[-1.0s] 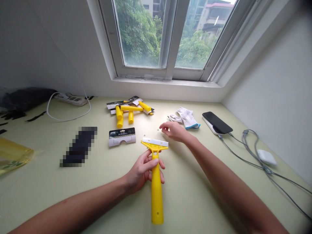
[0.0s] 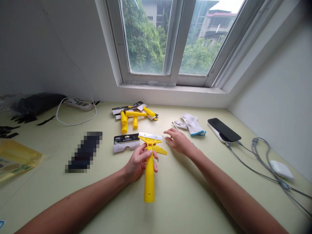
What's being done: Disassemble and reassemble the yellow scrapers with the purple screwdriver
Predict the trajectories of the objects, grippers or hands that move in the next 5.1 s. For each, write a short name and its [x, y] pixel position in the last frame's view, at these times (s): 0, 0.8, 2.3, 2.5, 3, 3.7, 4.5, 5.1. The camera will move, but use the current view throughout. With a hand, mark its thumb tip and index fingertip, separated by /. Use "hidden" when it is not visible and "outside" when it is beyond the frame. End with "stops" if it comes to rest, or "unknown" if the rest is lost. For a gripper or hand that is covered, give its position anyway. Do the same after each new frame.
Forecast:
yellow scraper handle: [149, 166] [145, 167] [158, 178] [158, 178] [158, 178] [159, 178] [154, 180] [147, 177]
metal scraper blade: [151, 136] [146, 136] [159, 144] [159, 142] [158, 141] [158, 142] [159, 145] [155, 145]
yellow clamp plate: [159, 150] [154, 147] [160, 136] [159, 141] [159, 143] [159, 144] [161, 148] [155, 147]
left hand: [153, 151]/[154, 148] [148, 149]/[149, 148] [163, 161]/[165, 155] [163, 161]/[165, 154] [163, 162]/[165, 154] [163, 162]/[166, 154] [158, 150]/[163, 160] [154, 149]/[155, 160]
right hand: [166, 139]/[163, 136] [158, 148]/[158, 145] [166, 138]/[174, 137] [163, 141]/[162, 139] [163, 142]/[162, 144] [162, 143]/[161, 145] [160, 149]/[156, 148] [170, 136]/[166, 138]

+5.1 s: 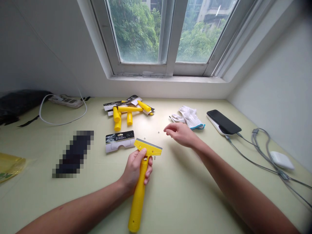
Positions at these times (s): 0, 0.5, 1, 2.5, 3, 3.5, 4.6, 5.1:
small metal nut: [158, 133] [159, 133] [158, 146] [156, 151] [155, 151] hidden hidden [153, 152]
right hand: [166, 132]/[163, 134] [160, 134]/[158, 134] [158, 145]/[158, 147] [161, 141]/[158, 141] [156, 151]/[153, 152] [156, 152]/[156, 153] [157, 155]/[156, 154] [158, 153]/[153, 150]

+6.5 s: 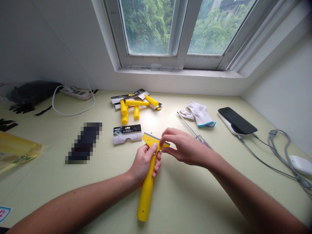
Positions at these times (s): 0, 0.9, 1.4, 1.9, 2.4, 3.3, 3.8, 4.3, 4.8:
yellow scraper handle: [149, 174] [149, 175] [149, 174] [149, 174] [148, 172] [146, 171] [147, 171] [144, 170] [141, 169]
yellow clamp plate: [156, 143] [155, 143] [155, 142] [155, 143] [153, 140] [152, 141] [153, 140] [167, 137] [169, 148]
left hand: [158, 143]/[159, 155] [158, 143]/[159, 155] [157, 143]/[159, 155] [157, 142]/[158, 154] [157, 141]/[156, 151] [154, 142]/[155, 150] [152, 139]/[156, 147] [153, 142]/[152, 149] [147, 141]/[147, 147]
right hand: [164, 149]/[162, 147] [164, 146]/[164, 148] [164, 145]/[162, 144] [170, 133]/[167, 133] [171, 146]/[165, 139] [159, 141]/[156, 141] [159, 140]/[159, 142] [172, 138]/[172, 141] [177, 146]/[179, 150]

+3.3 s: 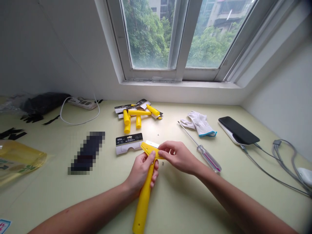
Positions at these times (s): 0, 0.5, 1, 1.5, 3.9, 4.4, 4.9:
yellow scraper handle: [147, 183] [149, 182] [146, 182] [143, 181] [148, 182] [156, 173] [156, 175]
metal scraper blade: [154, 144] [154, 144] [154, 144] [154, 144] [208, 210] [160, 137] [170, 142]
yellow clamp plate: [154, 151] [155, 150] [168, 147] [171, 159] [175, 161] stops
left hand: [156, 152]/[156, 161] [154, 149]/[157, 157] [155, 153]/[154, 159] [149, 151]/[149, 157] [157, 153]/[157, 158] [162, 146]/[164, 152] [163, 149]/[164, 155]
right hand: [161, 151]/[158, 152] [161, 150]/[160, 153] [173, 148]/[173, 152] [178, 156]/[181, 161] [217, 211]/[215, 213] [167, 140]/[166, 140] [174, 143]/[169, 146]

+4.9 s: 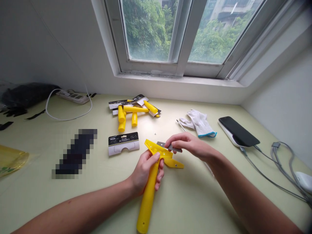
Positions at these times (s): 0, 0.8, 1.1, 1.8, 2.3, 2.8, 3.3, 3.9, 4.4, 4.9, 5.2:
yellow scraper handle: [152, 181] [155, 187] [155, 188] [155, 191] [156, 192] [151, 186] [143, 185] [140, 188] [143, 192] stops
metal scraper blade: [169, 147] [174, 150] [169, 154] [169, 158] [172, 160] [165, 153] [152, 147] [149, 150] [152, 153] [146, 151] [147, 152]
yellow clamp plate: [173, 163] [173, 163] [173, 163] [173, 163] [173, 163] [173, 163] [173, 163] [171, 163] [179, 148] [156, 152] [156, 152]
small metal nut: [176, 164] [176, 164] [176, 164] [176, 164] [176, 164] [176, 164] [176, 164] [181, 158] [186, 151] [173, 154] [165, 156]
left hand: [161, 152]/[161, 158] [167, 159]/[167, 167] [168, 161]/[169, 171] [167, 157]/[171, 178] [170, 160]/[171, 163] [165, 154]/[166, 158] [155, 147]/[150, 153] [151, 148]/[147, 153] [154, 152]/[153, 156] [154, 153]/[154, 156] [154, 154]/[156, 156]
right hand: [173, 145]/[167, 149] [170, 147]/[167, 146] [166, 152]/[164, 150] [166, 155]/[165, 156] [166, 157]/[166, 157] [169, 154]/[165, 155] [175, 155]/[174, 155] [174, 169]/[175, 164] [180, 155]/[178, 145] [159, 158]/[156, 154] [158, 158]/[156, 155]

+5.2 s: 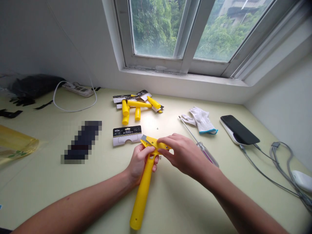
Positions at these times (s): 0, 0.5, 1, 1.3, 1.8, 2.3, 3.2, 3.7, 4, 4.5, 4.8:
yellow scraper handle: [146, 178] [146, 178] [146, 179] [147, 177] [149, 178] [151, 178] [148, 151] [142, 151] stops
metal scraper blade: [151, 142] [152, 140] [155, 142] [156, 141] [158, 142] [159, 141] [170, 138] [170, 145] stops
yellow clamp plate: [158, 144] [156, 145] [155, 147] [156, 147] [159, 148] [161, 147] [169, 141] [168, 143] stops
left hand: [156, 146]/[158, 147] [153, 145]/[155, 149] [155, 147]/[156, 149] [157, 146]/[158, 147] [161, 145]/[160, 148] [163, 147]/[162, 147] [162, 148]/[169, 145] [158, 148]/[167, 144] stops
right hand: [161, 150]/[158, 147] [158, 150]/[154, 149] [161, 147]/[153, 142] [160, 148]/[160, 146] [160, 150]/[162, 149] [161, 149]/[163, 150] [166, 141]/[168, 143] [164, 141]/[168, 145] stops

